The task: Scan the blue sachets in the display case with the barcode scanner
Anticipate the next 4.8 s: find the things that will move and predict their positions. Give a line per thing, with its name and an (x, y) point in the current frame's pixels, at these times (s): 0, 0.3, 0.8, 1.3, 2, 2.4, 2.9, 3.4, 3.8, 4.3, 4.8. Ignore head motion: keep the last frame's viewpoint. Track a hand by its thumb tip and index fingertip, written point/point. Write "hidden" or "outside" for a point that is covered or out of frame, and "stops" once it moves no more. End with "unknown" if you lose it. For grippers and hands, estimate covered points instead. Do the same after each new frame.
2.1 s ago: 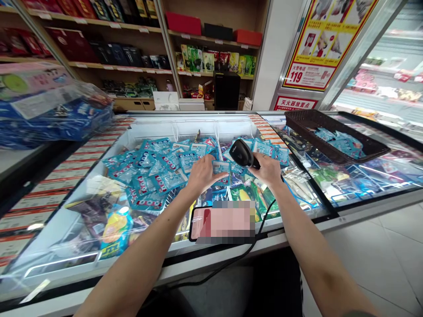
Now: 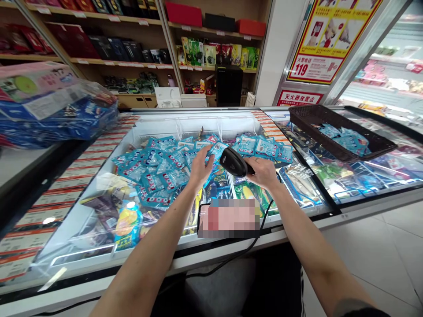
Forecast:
black barcode scanner: (235, 163) (235, 163) (234, 164) (236, 162) (248, 154) (256, 149) (254, 150) (253, 151) (252, 151) (251, 152) (248, 154)
blue sachet: (217, 152) (217, 153) (217, 153) (218, 153) (189, 147) hidden hidden hidden hidden hidden hidden
blue sachet: hidden hidden hidden hidden hidden (238, 167) (238, 167) (238, 167) (235, 167) (224, 163) (224, 158)
left hand: (214, 156)/(213, 146) (216, 156)/(214, 146) (216, 156)/(215, 146) (215, 156)/(215, 146) (204, 154)/(203, 144) (221, 159)/(222, 155) (233, 170)/(228, 163) (229, 170)/(233, 159) (233, 178)/(237, 167) (225, 162)/(222, 156) (225, 165)/(220, 152)
right hand: (244, 170)/(242, 161) (244, 171)/(242, 162) (244, 172)/(242, 163) (245, 170)/(243, 161) (253, 164)/(256, 155) (260, 161)/(264, 152) (259, 162)/(262, 152) (258, 163)/(261, 153) (257, 163)/(261, 152) (257, 164)/(260, 153) (254, 165)/(257, 156)

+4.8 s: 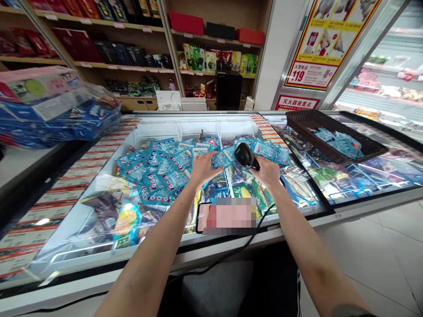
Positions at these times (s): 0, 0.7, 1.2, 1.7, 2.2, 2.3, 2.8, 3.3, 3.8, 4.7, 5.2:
black barcode scanner: (246, 156) (242, 159) (234, 165) (235, 163) (251, 153) (251, 153) (251, 151) (250, 152) (247, 154) (241, 163) (238, 163)
blue sachet: (222, 159) (213, 153) (212, 154) (213, 155) hidden hidden hidden hidden hidden hidden hidden
blue sachet: hidden hidden hidden hidden (232, 159) (232, 159) (232, 159) (234, 157) (227, 157) (217, 158) (215, 154)
left hand: (223, 166)/(219, 154) (208, 153)/(210, 146) (209, 154)/(211, 147) (209, 154)/(211, 147) (220, 162)/(221, 160) (217, 160)/(219, 160) (228, 164)/(228, 160) (235, 161)/(225, 160) (218, 155)/(217, 153) (208, 154)/(208, 150) (206, 152)/(205, 149)
right hand: (251, 167)/(254, 157) (249, 169)/(250, 159) (243, 171)/(241, 163) (244, 171)/(243, 162) (255, 164)/(258, 155) (255, 164)/(259, 155) (256, 163)/(259, 154) (255, 164)/(258, 155) (252, 166)/(255, 156) (248, 171)/(247, 162) (246, 172)/(245, 162)

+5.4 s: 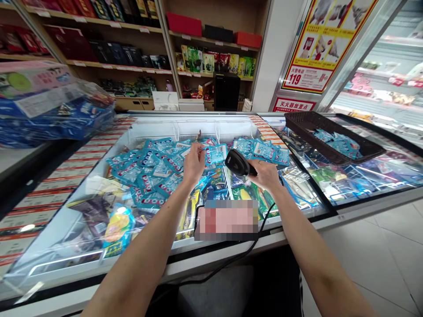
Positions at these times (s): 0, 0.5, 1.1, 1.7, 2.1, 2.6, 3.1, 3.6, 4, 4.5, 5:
black barcode scanner: (239, 164) (241, 161) (243, 160) (248, 154) (248, 155) (247, 155) (245, 159) (241, 164) (240, 165) (239, 164) (245, 159)
blue sachet: hidden hidden hidden (232, 157) (231, 163) (224, 163) (213, 147) (211, 146) stops
left hand: (206, 152)/(205, 148) (203, 150)/(203, 146) (208, 158)/(209, 150) (220, 168)/(227, 161) (224, 167)/(228, 161) (223, 168)/(219, 150) (209, 154)/(208, 151) (208, 153)/(205, 149) (208, 153)/(205, 150) (208, 153)/(204, 150) (205, 151)/(202, 144)
right hand: (248, 172)/(247, 163) (249, 171)/(249, 161) (250, 169)/(251, 159) (254, 166)/(257, 155) (254, 166)/(256, 155) (252, 166)/(255, 156) (251, 168)/(252, 159) (250, 172)/(248, 162) (249, 173)/(247, 163) (248, 173)/(247, 163) (251, 168)/(253, 158)

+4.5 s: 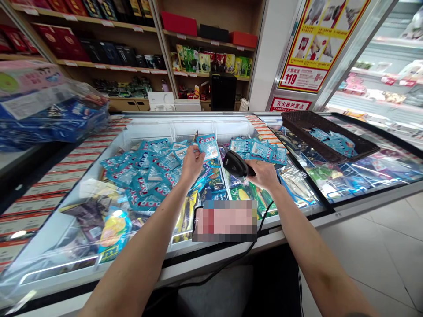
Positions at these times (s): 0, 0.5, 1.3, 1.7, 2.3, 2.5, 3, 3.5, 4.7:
black barcode scanner: (237, 165) (243, 159) (253, 150) (254, 150) (260, 153) (259, 153) (263, 150) (257, 154) (246, 165)
blue sachet: hidden hidden hidden hidden (240, 155) (240, 155) (240, 152) (229, 147) (216, 148)
left hand: (206, 154)/(202, 151) (202, 151)/(199, 145) (218, 170)/(221, 164) (218, 168)/(225, 164) (223, 162)/(223, 158) (227, 152)/(227, 146) (233, 150)/(232, 152) (227, 148)/(223, 141) (218, 149)/(210, 149)
right hand: (246, 173)/(245, 163) (249, 168)/(250, 158) (258, 162)/(261, 153) (258, 160)/(262, 151) (266, 163)/(267, 154) (266, 163)/(267, 154) (267, 161)/(270, 151) (264, 163)/(265, 154) (255, 173)/(252, 163)

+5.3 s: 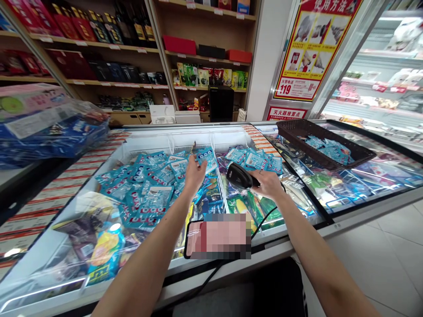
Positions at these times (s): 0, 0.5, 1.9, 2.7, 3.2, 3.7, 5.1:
black barcode scanner: (241, 176) (241, 177) (262, 159) (278, 154) (260, 167) (252, 164) (230, 180)
blue sachet: hidden hidden hidden (253, 165) (240, 172) (234, 173) (201, 164)
left hand: (207, 161)/(201, 158) (209, 171)/(213, 163) (200, 168)/(208, 160) (263, 162)/(257, 152) (247, 170)/(242, 159) (231, 169)/(236, 162) (198, 168)/(192, 169)
right hand: (251, 184)/(247, 174) (251, 184)/(247, 174) (266, 171)/(269, 162) (279, 165)/(284, 163) (266, 177)/(268, 170) (259, 176)/(260, 165) (240, 187)/(238, 178)

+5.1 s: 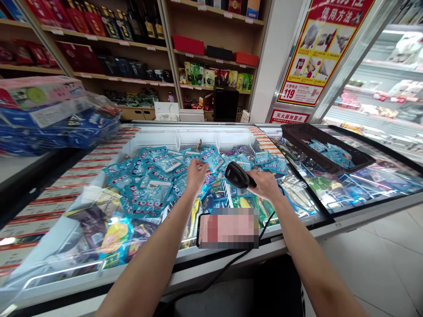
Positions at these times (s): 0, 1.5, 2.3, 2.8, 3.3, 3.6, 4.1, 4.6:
black barcode scanner: (239, 176) (244, 173) (244, 173) (243, 174) (243, 173) (242, 174) (242, 174) (250, 168)
blue sachet: hidden (222, 164) (216, 165) (215, 161) (211, 159) (215, 161) (215, 162) (192, 161)
left hand: (210, 164)/(204, 164) (216, 171)/(220, 165) (215, 170)/(210, 162) (212, 169)/(206, 160) (206, 164)/(203, 156) (207, 164)/(204, 156) (207, 164)/(204, 156) (184, 159)/(180, 151)
right hand: (248, 183)/(246, 175) (252, 181)/(250, 173) (252, 182)/(250, 173) (251, 182)/(250, 174) (250, 182)/(250, 173) (250, 182)/(250, 174) (249, 183)/(250, 174) (255, 177)/(257, 169)

